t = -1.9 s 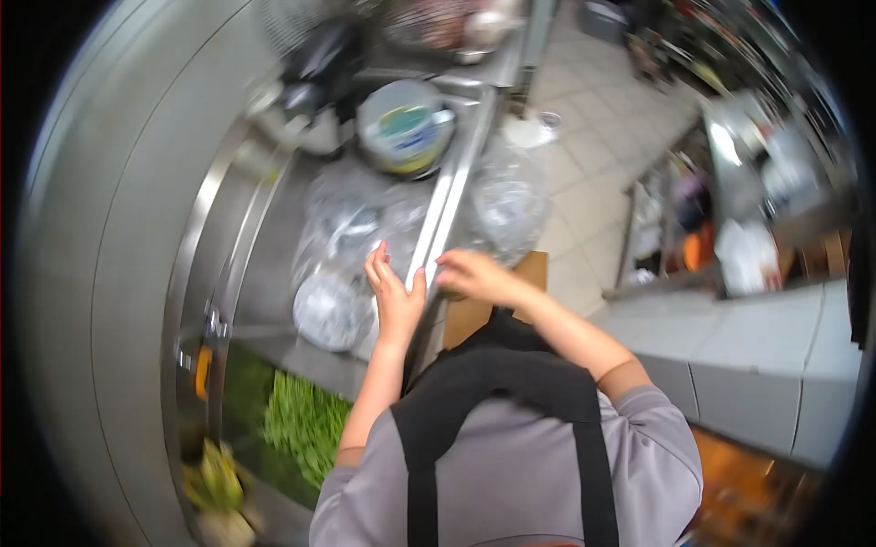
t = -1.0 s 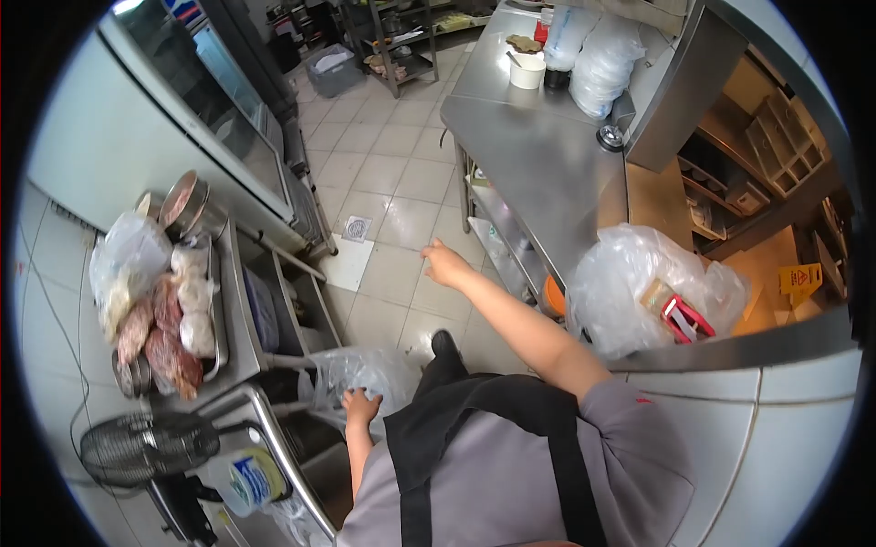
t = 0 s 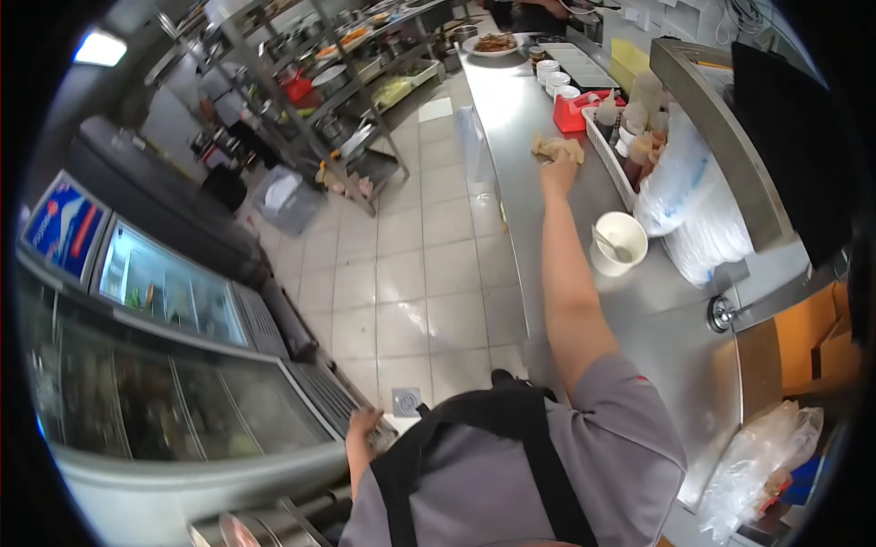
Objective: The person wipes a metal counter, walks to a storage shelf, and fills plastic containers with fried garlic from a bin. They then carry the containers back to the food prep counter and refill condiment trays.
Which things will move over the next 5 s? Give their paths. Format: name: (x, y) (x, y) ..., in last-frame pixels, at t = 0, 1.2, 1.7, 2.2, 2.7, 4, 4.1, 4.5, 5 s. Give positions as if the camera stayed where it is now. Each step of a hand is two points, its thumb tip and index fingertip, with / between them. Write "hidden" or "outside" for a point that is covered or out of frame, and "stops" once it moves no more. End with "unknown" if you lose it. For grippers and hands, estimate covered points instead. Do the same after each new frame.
tan wiping cloth: (557, 149) (685, 431) (599, 169) (535, 105) (495, 107) (617, 319) (631, 291) (516, 177) (525, 101)
white paper bowl with spoon: (617, 243) (614, 239) (464, 123) (409, 105) (454, 77) (545, 140) stops
pair of white plastic condiment containers: (574, 60) (574, 60) (574, 60) (574, 60) (574, 60) (572, 48) (565, 39) (464, 59) (386, 74)
left hand: (383, 408)/(372, 409) (599, 211)/(589, 221) (445, 118)/(440, 127) (392, 102)/(392, 110) (435, 69)/(434, 75) (565, 43)/(561, 39) (554, 33)/(551, 31) (456, 54)/(452, 53) (380, 73)/(375, 75)
right hand: (551, 156)/(554, 146) (677, 404)/(689, 421) (579, 163)/(591, 160) (520, 110)/(527, 100) (493, 113)/(490, 104) (604, 298)/(623, 311) (618, 275)/(637, 280) (505, 178)/(510, 169) (522, 104)/(530, 99)

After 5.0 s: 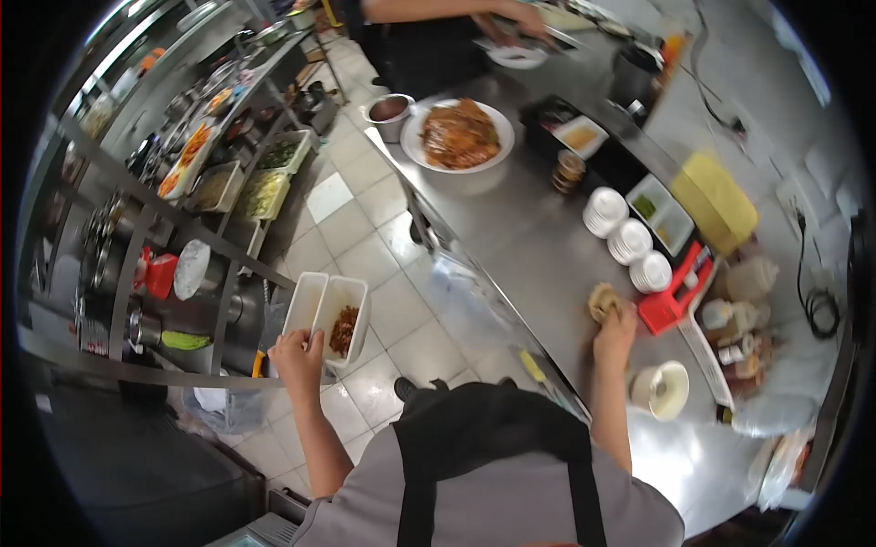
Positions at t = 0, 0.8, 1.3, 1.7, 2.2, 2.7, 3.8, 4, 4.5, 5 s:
tan wiping cloth: (604, 302) (605, 326) (605, 326) hidden hidden hidden hidden hidden hidden hidden
pair of white plastic condiment containers: (326, 317) (263, 207) (269, 171) (236, 190) (215, 215) (248, 178) (371, 19) (386, 5) outside outside
small steel pot of red vegetables: (390, 115) (390, 115) (385, 109) (234, 133) (168, 161) (174, 139) hidden hidden hidden hidden
left hand: (318, 331)/(309, 335) (255, 214)/(251, 217) (262, 174)/(258, 176) (231, 193)/(229, 196) (212, 214)/(211, 218) (242, 180)/(240, 181) (365, 18)/(363, 19) (380, 3)/(379, 4) outside outside
right hand: (608, 318)/(614, 302) (500, 152)/(506, 158) (372, 127)/(381, 120) (248, 137)/(246, 133) (177, 170)/(175, 169) (237, 150)/(238, 154) (390, 27)/(395, 27) (411, 25)/(417, 26) (448, 3)/(453, 3) outside

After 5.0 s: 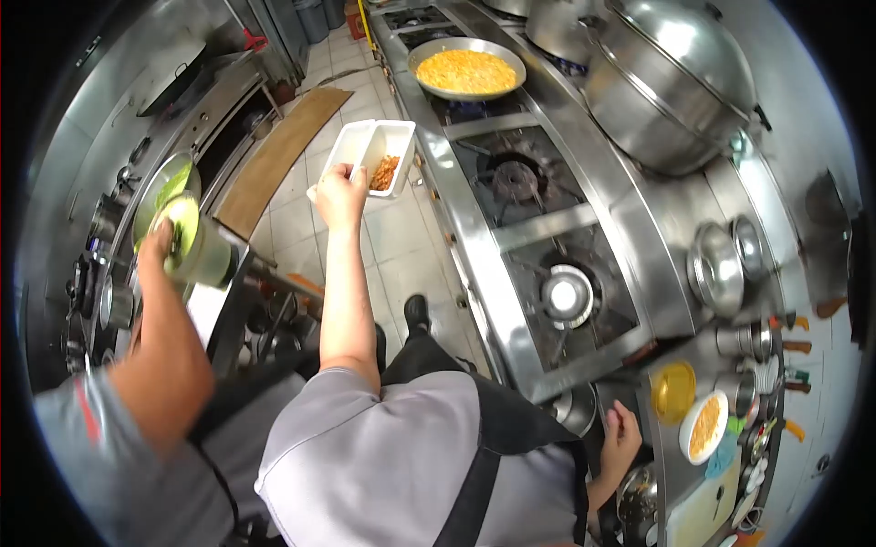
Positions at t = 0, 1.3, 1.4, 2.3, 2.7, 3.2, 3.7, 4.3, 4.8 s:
pair of white plastic condiment containers: (371, 157) (270, 59) (282, 46) (292, 11) outside outside outside outside outside
left hand: (361, 167)/(353, 172) (266, 56)/(263, 58) (277, 44)/(274, 46) (288, 8)/(287, 9) outside outside outside outside outside
right hand: (614, 413)/(617, 402) (333, 13)/(330, 16) (330, 10)/(328, 13) outside outside outside outside stops

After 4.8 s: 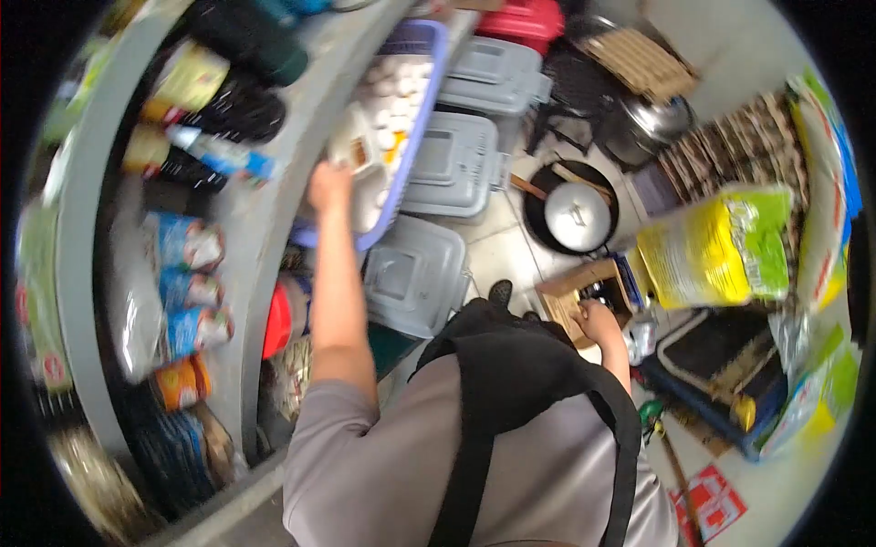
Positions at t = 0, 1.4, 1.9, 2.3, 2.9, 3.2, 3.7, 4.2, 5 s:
pair of white plastic condiment containers: (352, 144) hidden hidden (341, 192) (341, 192) (341, 192) hidden hidden hidden
left hand: (343, 159)/(333, 166) (630, 313)/(634, 304) (547, 283)/(543, 272) (571, 303)/(566, 295) (497, 274)/(489, 268) (511, 274)/(502, 273) (542, 183)/(537, 182) (553, 159)/(546, 147) (589, 136)/(574, 139)
right hand: (571, 310)/(579, 303) outside outside outside outside (665, 528)/(662, 529) (605, 277)/(603, 280) (601, 256)/(602, 258) (602, 277)/(593, 279)

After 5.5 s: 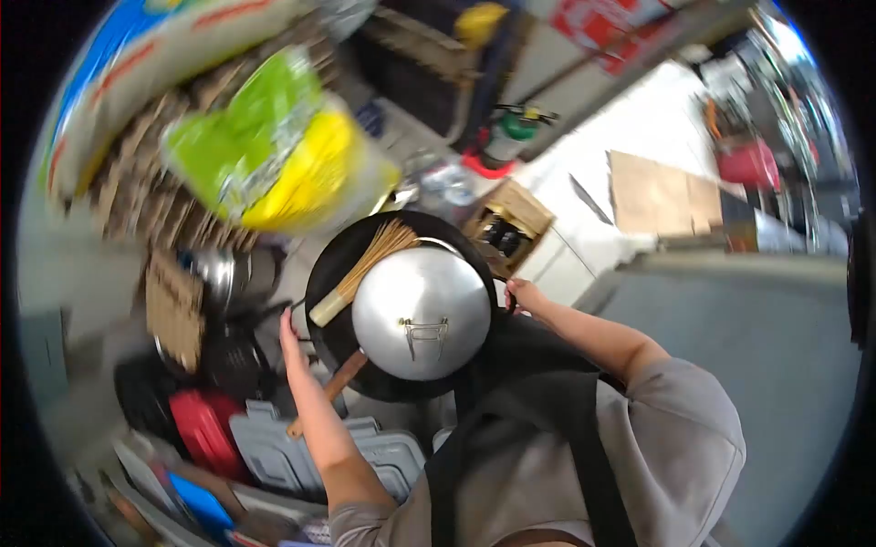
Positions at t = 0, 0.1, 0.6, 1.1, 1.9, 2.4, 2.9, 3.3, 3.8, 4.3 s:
black wok with lid, brush and utensil: (402, 305) (432, 300) (626, 224) (717, 176) (755, 135) (789, 168) (806, 213) (808, 244) (811, 256) (828, 225)
left hand: (284, 307)/(294, 306) (308, 285)/(316, 289) (574, 155)/(560, 163) (697, 107)/(683, 107) (749, 89)/(738, 86) (793, 146)/(790, 145) (815, 231)/(812, 229) (811, 275)/(808, 276) (815, 288)/(814, 289) (832, 221)/(834, 223)
right hand: (508, 280)/(505, 293) (534, 276)/(530, 289) (675, 243)/(670, 249) (748, 227)/(742, 232) (767, 182)/(764, 183) (789, 216)/(790, 217) (796, 219)/(797, 221) (797, 233)/(798, 236) (798, 247)/(798, 250) (803, 230)/(802, 235)

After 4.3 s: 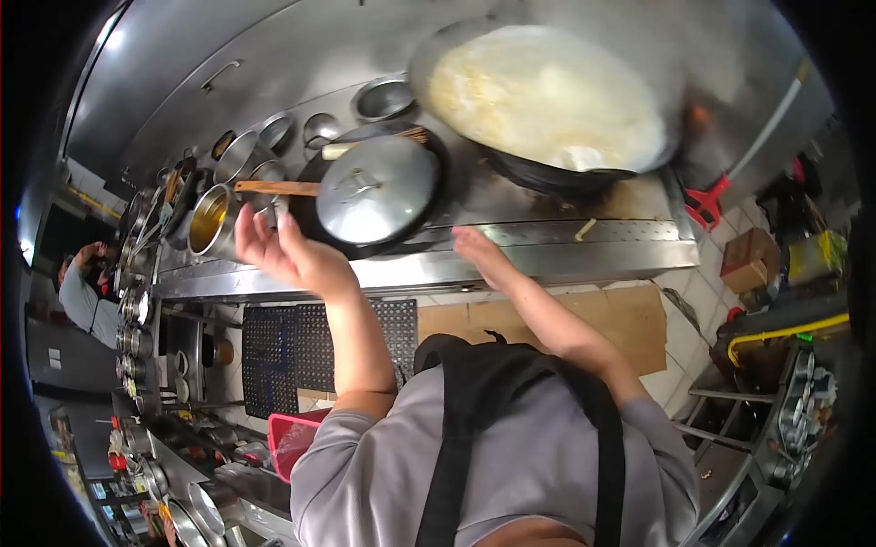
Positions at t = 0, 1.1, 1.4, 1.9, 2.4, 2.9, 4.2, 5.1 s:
left hand: (280, 215)/(246, 206) (812, 326)/(814, 326) (813, 290)/(814, 291) (789, 185)/(783, 179) (795, 134)/(791, 129) (793, 143)/(793, 141) (802, 143)/(800, 141) (802, 142)/(804, 138)
right hand: (455, 244)/(452, 230) (695, 430)/(695, 428) (723, 380)/(724, 380) (785, 237)/(785, 229) (768, 265)/(767, 268) (793, 226)/(794, 226) (819, 150)/(820, 153) (804, 145)/(804, 147)

